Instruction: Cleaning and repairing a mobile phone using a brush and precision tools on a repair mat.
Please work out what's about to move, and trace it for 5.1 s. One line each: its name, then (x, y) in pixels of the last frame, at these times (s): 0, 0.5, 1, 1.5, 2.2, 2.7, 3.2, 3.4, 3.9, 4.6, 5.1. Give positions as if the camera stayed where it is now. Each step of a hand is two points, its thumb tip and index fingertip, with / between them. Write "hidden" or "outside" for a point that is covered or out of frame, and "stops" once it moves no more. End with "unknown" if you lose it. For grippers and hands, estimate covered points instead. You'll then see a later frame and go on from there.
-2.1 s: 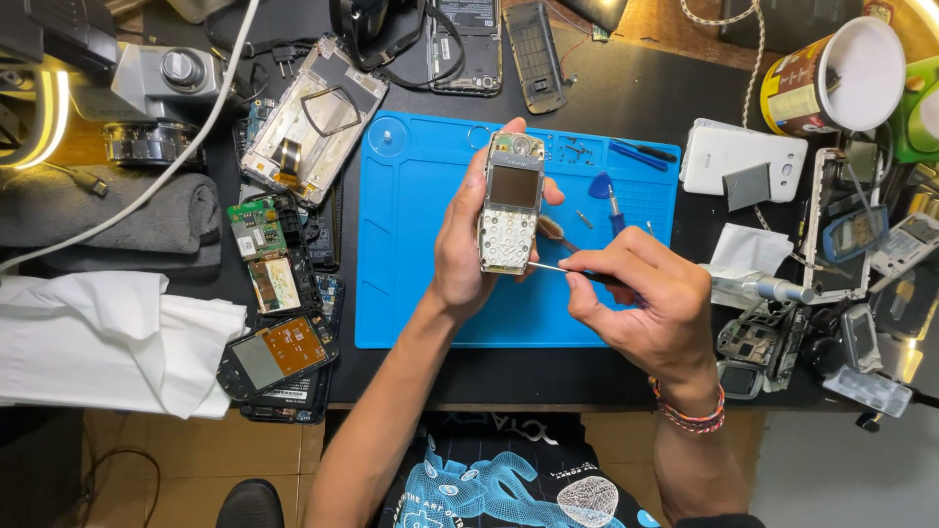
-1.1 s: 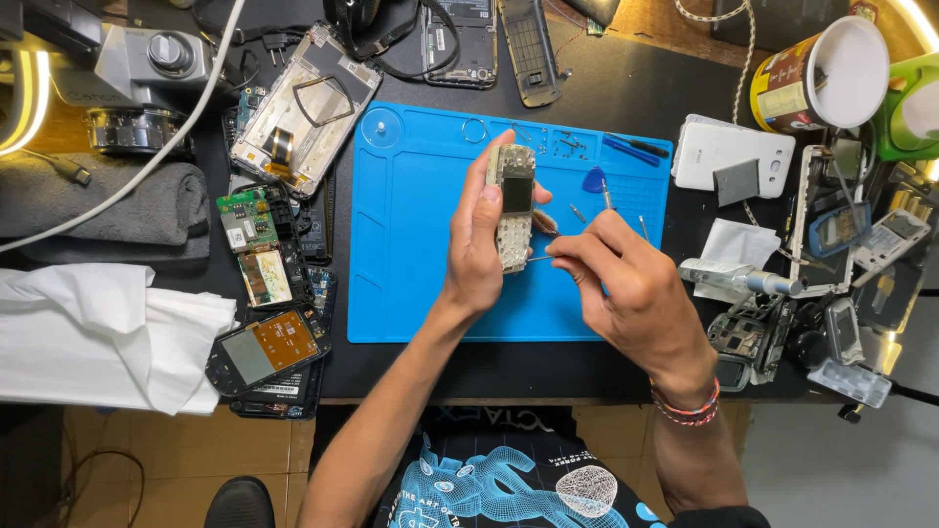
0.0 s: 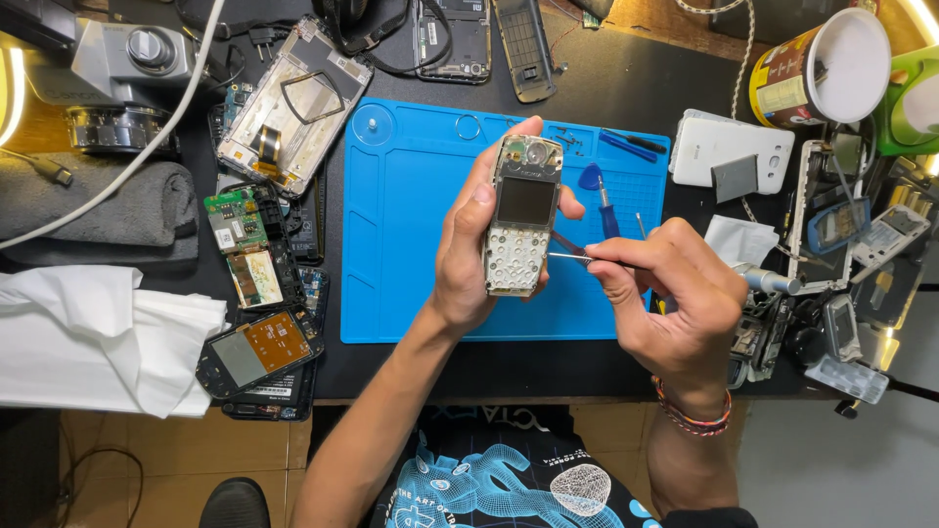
disassembled keypad phone: (521, 216) (527, 219) (524, 220) (522, 221) (517, 225) (543, 230) (608, 230) (627, 208) (639, 171) (623, 179) (568, 241)
precision screwdriver with silver shaft and dark teal handle: (602, 261) (582, 268) (560, 267) (560, 268) (565, 264) (619, 242) hidden hidden hidden hidden hidden
thin black precision screwdriver: (640, 142) (640, 142) (640, 142) (640, 142) (640, 142) (640, 142) (640, 142) (640, 142) (639, 144) (639, 147) (682, 259)
left hand: (486, 183)/(533, 126) (497, 189)/(536, 128) (496, 194)/(533, 134) (501, 201)/(528, 140) (514, 204)/(518, 150) (527, 204)/(542, 159) (593, 203)/(608, 163) (615, 181)/(623, 143) (624, 143)/(637, 110) (610, 150)/(628, 117) (542, 217)/(574, 169)
right hand: (595, 256)/(596, 254) (570, 265)/(573, 259) (548, 264)/(550, 256) (549, 267)/(554, 257) (550, 257)/(550, 258) (602, 235)/(605, 238) (654, 195)/(657, 188) (672, 156)/(669, 143) (671, 133)/(669, 132) (662, 163)/(660, 141) (671, 257)/(675, 249)

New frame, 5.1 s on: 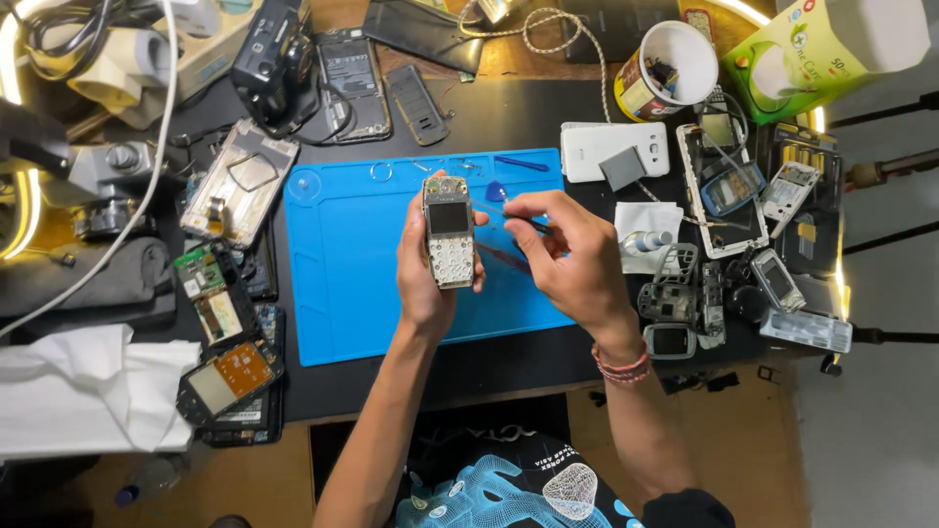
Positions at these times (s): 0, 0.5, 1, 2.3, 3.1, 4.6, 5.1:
disassembled keypad phone: (449, 232) (400, 284) (405, 285) (404, 287) (407, 281) (399, 271) (401, 270)
thin black precision screwdriver: (534, 224) (465, 303) (461, 304) (455, 296) (442, 278) (445, 284) (451, 281)
left hand: (415, 214)/(443, 177) (363, 272)/(389, 227) (377, 272)/(387, 226) (374, 271)/(385, 231) (374, 268)/(391, 229) (369, 259)/(384, 223) (370, 258)/(385, 221)
right hand: (508, 218)/(507, 211) (449, 308)/(446, 307) (444, 311)/(444, 311) (435, 304)/(447, 299) (432, 286)/(432, 278) (423, 292)/(427, 274) (431, 294)/(435, 289)

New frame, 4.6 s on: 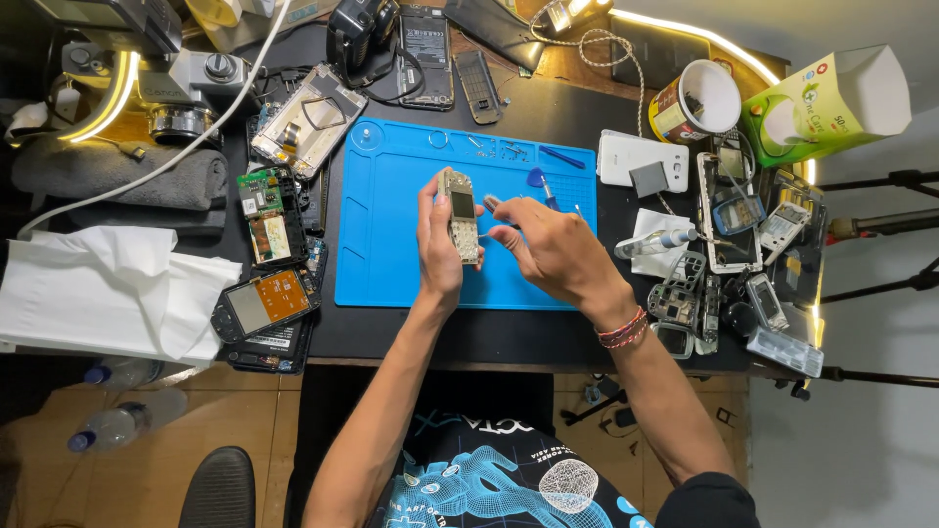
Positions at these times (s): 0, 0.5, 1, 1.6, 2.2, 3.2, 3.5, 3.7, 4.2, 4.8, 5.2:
thin black precision screwdriver: (502, 233) (510, 231) (517, 232) (516, 235) (501, 248) (497, 253) (497, 249) (505, 246) (499, 257) (486, 252) (469, 261)
left hand: (439, 197)/(450, 172) (441, 195)/(452, 170) (457, 202)/(452, 179) (453, 206)/(441, 180) (445, 269)/(439, 213) (454, 267)/(446, 230) (456, 265)/(449, 231) (454, 265)/(446, 230) (447, 266)/(440, 234) stops
right hand: (491, 230)/(491, 219) (496, 235)/(501, 231) (503, 233)/(510, 232) (498, 233)/(499, 241) (482, 240)/(487, 234) (513, 246)/(508, 234) (503, 260)/(513, 258) (511, 255)/(518, 254) (498, 256)/(495, 253) (487, 248)/(485, 249) (465, 250)/(474, 255)

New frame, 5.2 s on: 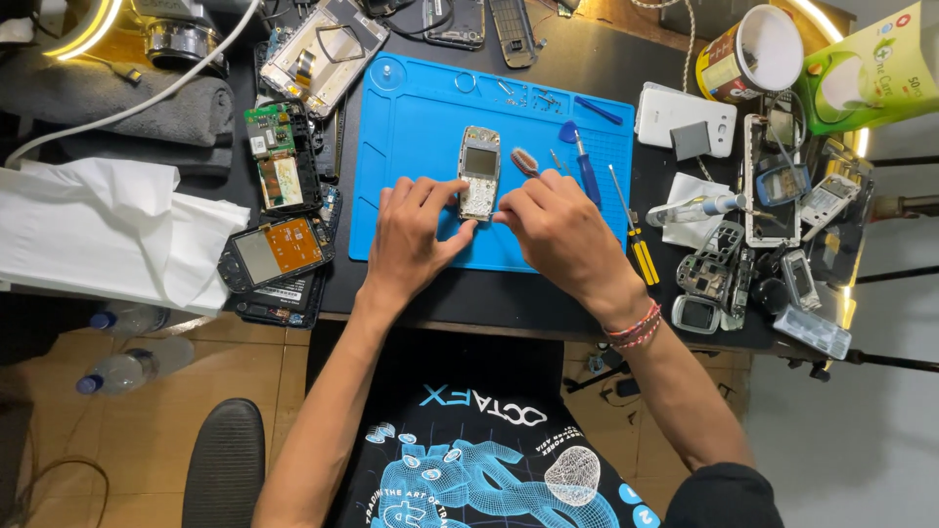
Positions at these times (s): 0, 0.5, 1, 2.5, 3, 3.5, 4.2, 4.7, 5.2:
disassembled keypad phone: (478, 173) (478, 171) (475, 171) (468, 181) (468, 183) (467, 216) (362, 279) (193, 308) (146, 290)
thin black precision screwdriver: (502, 217) (498, 209) hidden hidden hidden (553, 254) (435, 339) (258, 350) (163, 328)
left hand: (470, 220)/(466, 186) (473, 217)/(466, 186) (471, 219)/(464, 189) (470, 216)/(466, 206) (480, 197)/(446, 141) (492, 210)/(457, 181) (368, 269)/(342, 240) (181, 292)/(157, 274) (119, 274)/(98, 258)
right hand: (499, 205)/(508, 211) (505, 201)/(509, 209) (500, 205)/(493, 213) (506, 203)/(513, 203) (505, 212)/(500, 198) (546, 253)/(553, 253) (431, 341)/(457, 341) (254, 358)/(276, 342) (188, 309)/(197, 335)

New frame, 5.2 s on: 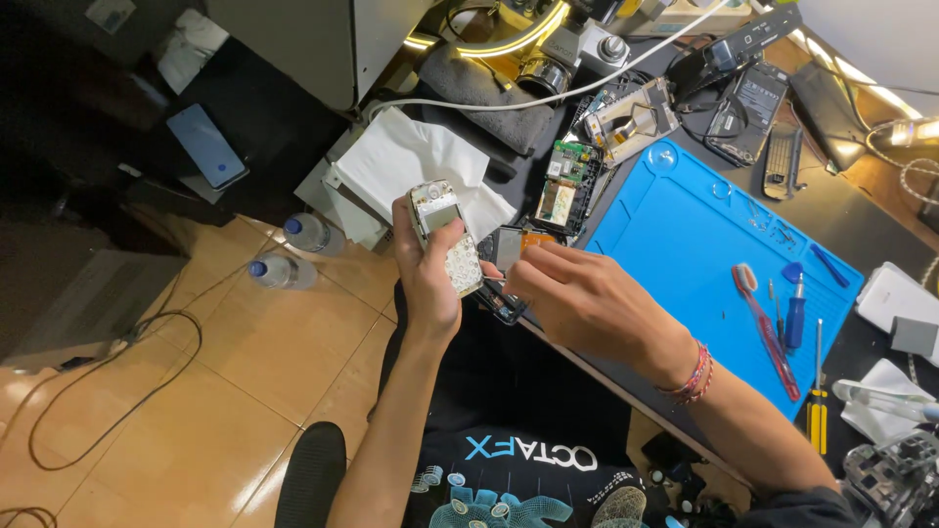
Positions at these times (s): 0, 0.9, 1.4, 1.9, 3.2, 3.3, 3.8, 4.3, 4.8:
disassembled keypad phone: (448, 238) (508, 202) (492, 197) (475, 231) (695, 274) (718, 280) (728, 293) (755, 300) (752, 298)
thin black precision screwdriver: (509, 280) (590, 230) (571, 223) (552, 268) (781, 340) (798, 345) (805, 356) (784, 350) (788, 345)
left hand: (449, 220)/(436, 200) (509, 183)/(496, 168) (492, 179)/(481, 164) (478, 213)/(463, 197) (717, 261)/(700, 245) (744, 269)/(728, 254) (747, 281)/(737, 267) (779, 298)/(763, 276) (764, 288)/(752, 267)
right hand: (534, 276)/(531, 298) (571, 230)/(604, 230) (553, 226)/(577, 221) (527, 273)/(560, 269) (776, 332)/(779, 343) (785, 339)/(789, 342) (818, 351)/(799, 357) (762, 346)/(762, 347) (772, 341)/(774, 338)

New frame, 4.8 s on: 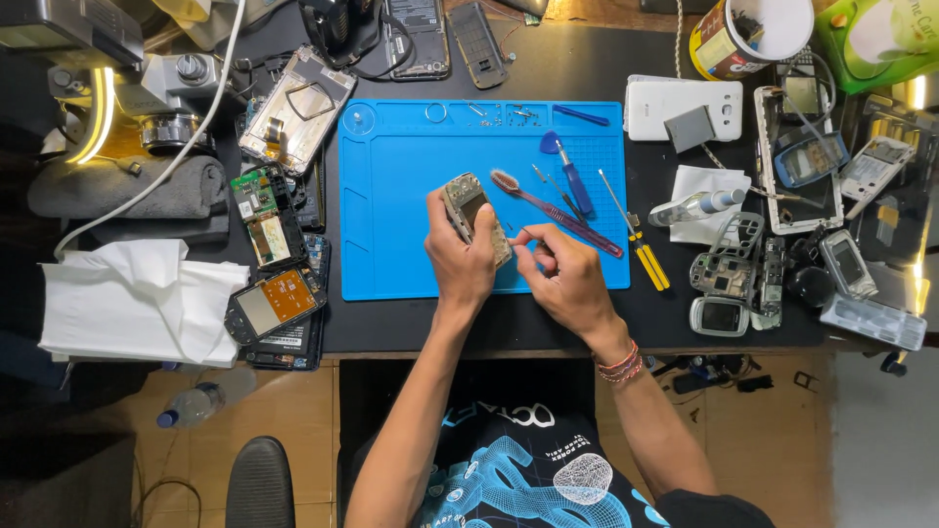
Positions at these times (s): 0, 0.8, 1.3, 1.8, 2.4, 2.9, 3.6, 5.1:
disassembled keypad phone: (477, 221) (469, 220) (481, 205) (468, 205) (462, 207) (456, 209) stops
thin black precision screwdriver: (534, 243) (543, 254) (537, 252) (509, 249) (483, 251) hidden hidden (503, 233)
left hand: (477, 208)/(462, 192) (452, 201)/(466, 166) (474, 196)/(456, 157) (457, 198)/(441, 156) (482, 251)/(444, 162) (476, 250)/(436, 162) (474, 254)/(435, 165) (476, 256)/(427, 192)
right hand: (519, 248)/(518, 245) (538, 257)/(531, 231) (533, 252)/(525, 243) (498, 246)/(494, 248) (487, 244)/(483, 246) (491, 234)/(486, 246) (473, 244)/(488, 237) (481, 232)/(486, 234)

